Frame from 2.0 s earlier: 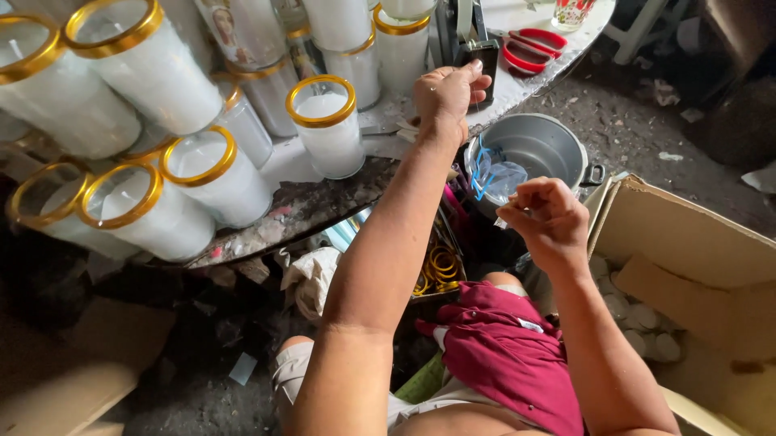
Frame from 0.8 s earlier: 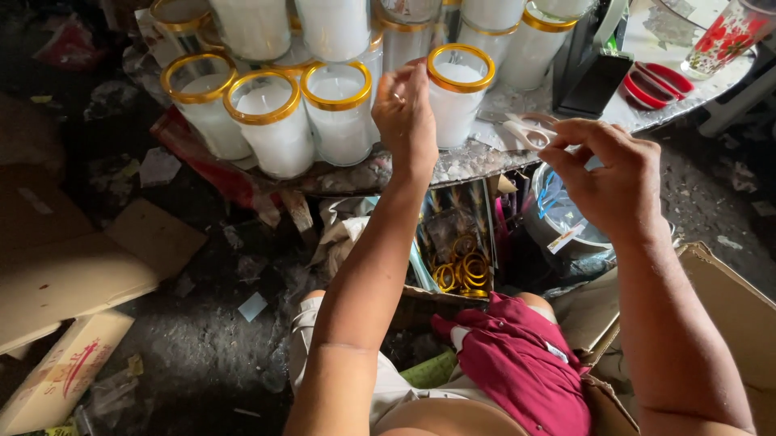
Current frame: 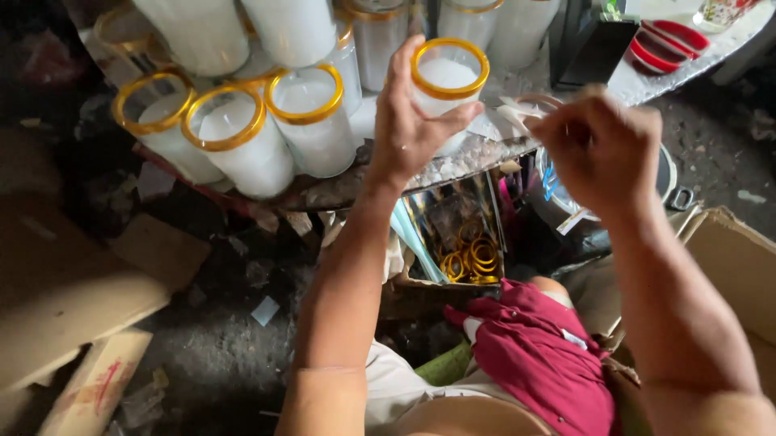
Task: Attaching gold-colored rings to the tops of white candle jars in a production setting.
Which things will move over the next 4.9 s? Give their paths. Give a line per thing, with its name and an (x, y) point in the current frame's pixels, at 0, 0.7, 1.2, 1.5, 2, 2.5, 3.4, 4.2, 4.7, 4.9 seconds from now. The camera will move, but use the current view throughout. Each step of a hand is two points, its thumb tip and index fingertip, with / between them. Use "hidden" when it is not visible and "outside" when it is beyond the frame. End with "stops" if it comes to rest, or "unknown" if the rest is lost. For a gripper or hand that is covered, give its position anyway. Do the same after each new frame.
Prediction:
gold-rimmed white candle jar: (446, 92) (441, 94) (440, 91) (441, 108) (431, 99) (438, 90) (200, 55) (211, 55) stops
left hand: (478, 110)/(418, 40) (485, 110)/(409, 47) (472, 121)/(415, 42) (463, 141)/(433, 43) (448, 137)/(404, 66) (448, 134)/(401, 68) (252, 88)/(139, 30) (266, 147)/(155, 115) (369, 271)/(328, 247) (332, 302)/(306, 282)
right hand: (543, 110)/(546, 130) (452, 121)/(457, 95) (504, 99)/(523, 94) (485, 104)/(473, 52) (464, 67)/(462, 41) (492, 61)/(477, 86) (462, 81)/(445, 82) (445, 101)/(426, 107) (383, 130)/(377, 107) (423, 111)/(428, 99)

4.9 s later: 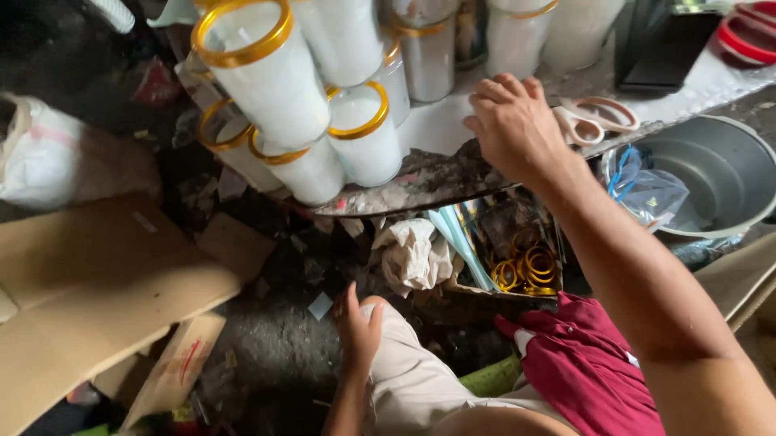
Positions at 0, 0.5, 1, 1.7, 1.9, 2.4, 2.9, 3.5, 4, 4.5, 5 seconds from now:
plain white candle jar: hidden hidden hidden outside outside outside outside (608, 193) (487, 106) (502, 108) (497, 116)
left hand: (378, 304)/(354, 283) (380, 309)/(365, 297) (409, 304)/(397, 307) (390, 295)/(377, 298) (387, 296)/(373, 298) (379, 300)/(367, 300) (442, 315)/(441, 313) (561, 226)/(535, 128) (519, 152)/(447, 83) (523, 156)/(466, 81) (522, 164)/(467, 95)
right hand: (467, 120)/(473, 108) (651, 190)/(658, 162) outside outside/(772, 435) outside (750, 433)/outside outside (671, 180)/(705, 174) (516, 124)/(518, 101) (561, 173)/(566, 159) (508, 105)/(519, 112)

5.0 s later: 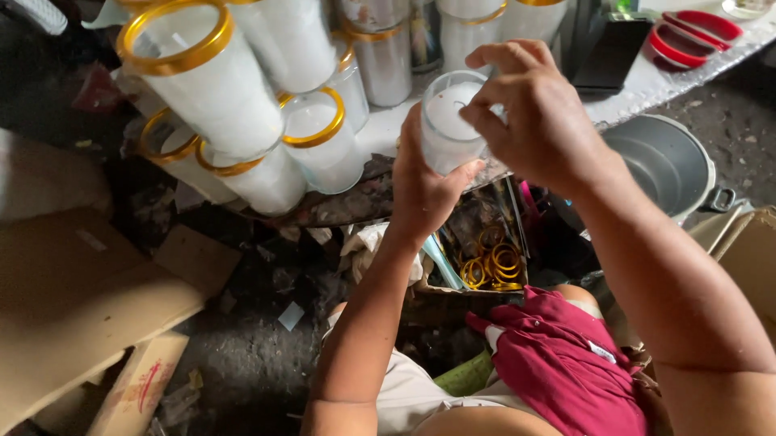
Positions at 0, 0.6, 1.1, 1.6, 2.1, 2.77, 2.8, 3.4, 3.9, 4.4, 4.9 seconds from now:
plain white candle jar: (455, 121) (459, 123) (462, 122) (468, 119) (468, 120) (470, 122) (472, 122) (467, 121) (463, 119) (461, 118) (457, 123)
white-handled scissors: hidden hidden (527, 122) (568, 125) (597, 151) (548, 156) (549, 157) (589, 140) (553, 122) (572, 96) hidden
left hand: (480, 164)/(427, 102) (481, 166)/(437, 103) (486, 164)/(412, 92) (500, 163)/(421, 95) (495, 163)/(435, 109) (493, 165)/(433, 109) (493, 165)/(432, 108) (488, 159)/(433, 111) (483, 162)/(437, 113) (481, 163)/(436, 108) (501, 157)/(431, 101)
right hand: (463, 111)/(474, 117) (469, 107)/(471, 119) (527, 127)/(533, 124) (602, 155)/(588, 108) (653, 181)/(608, 146) (591, 196)/(561, 144) (592, 197)/(564, 146) (621, 192)/(605, 134) (587, 176)/(568, 115) (606, 134)/(587, 94) (513, 122)/(513, 107)

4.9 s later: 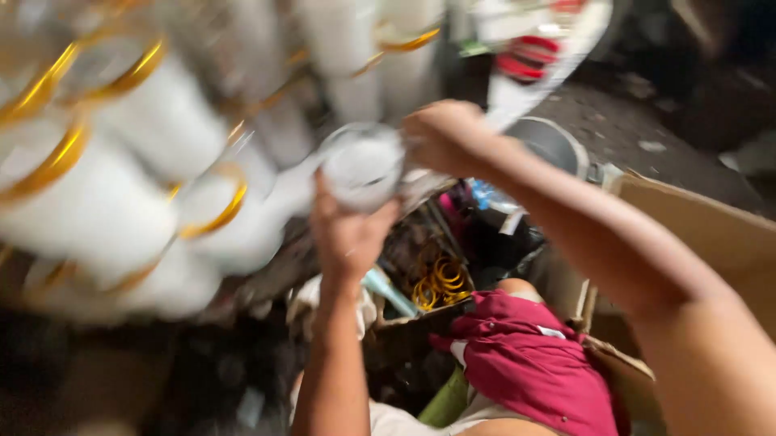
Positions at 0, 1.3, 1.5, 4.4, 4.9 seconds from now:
left hand: (411, 190)/(331, 156) (384, 195)/(317, 162) (386, 199)/(317, 164) unknown
right hand: (413, 155)/(409, 141) (446, 315)/(444, 305) (447, 324)/(446, 316) (447, 282)/(447, 281) (455, 285)/(457, 285)

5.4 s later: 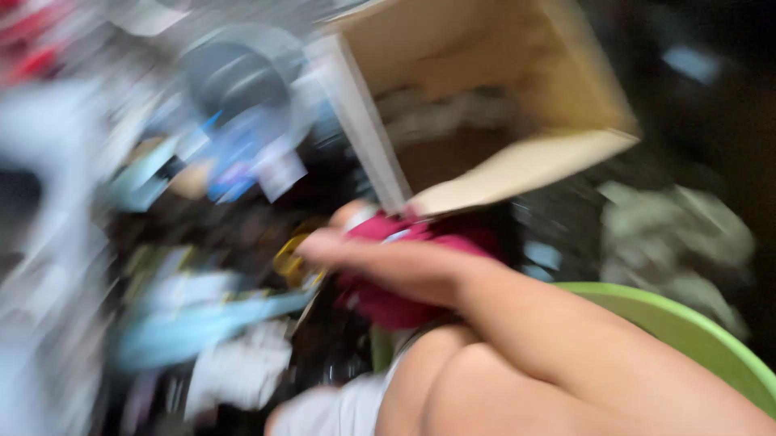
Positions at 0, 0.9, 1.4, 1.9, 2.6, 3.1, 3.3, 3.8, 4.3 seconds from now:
gold ring: (292, 256) outside outside outside outside outside outside outside outside
left hand: (74, 295)/outside outside outside (10, 435)/outside outside outside (0, 435)/outside outside (21, 416)/outside
right hand: (302, 241)/(339, 258) outside outside outside outside outside outside outside outside

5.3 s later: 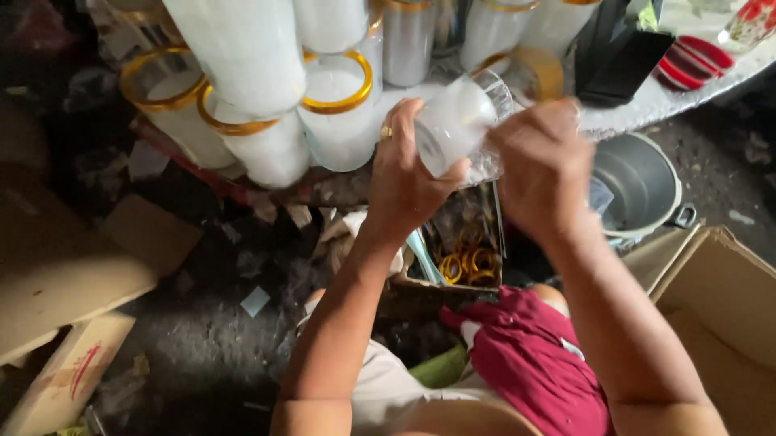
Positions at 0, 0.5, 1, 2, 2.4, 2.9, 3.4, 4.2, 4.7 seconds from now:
gold ring: (517, 82) (554, 46) (537, 71) (573, 40) (553, 66) (497, 84) (539, 81) (515, 113) (565, 71)
left hand: (463, 155)/(421, 98) (467, 162)/(429, 105) (460, 159)/(431, 107) (462, 158)/(423, 106) (462, 158)/(422, 104) (453, 160)/(422, 106) (465, 158)/(418, 95) (479, 159)/(432, 100) (473, 165)/(432, 111)
right hand: (503, 118)/(494, 126) (518, 92)/(514, 95) (520, 109)/(501, 107) (546, 81)/(525, 79) (530, 94)/(512, 95) (483, 120)/(467, 120) (513, 115)/(510, 105) (504, 154)/(489, 151) (560, 122)/(547, 125)

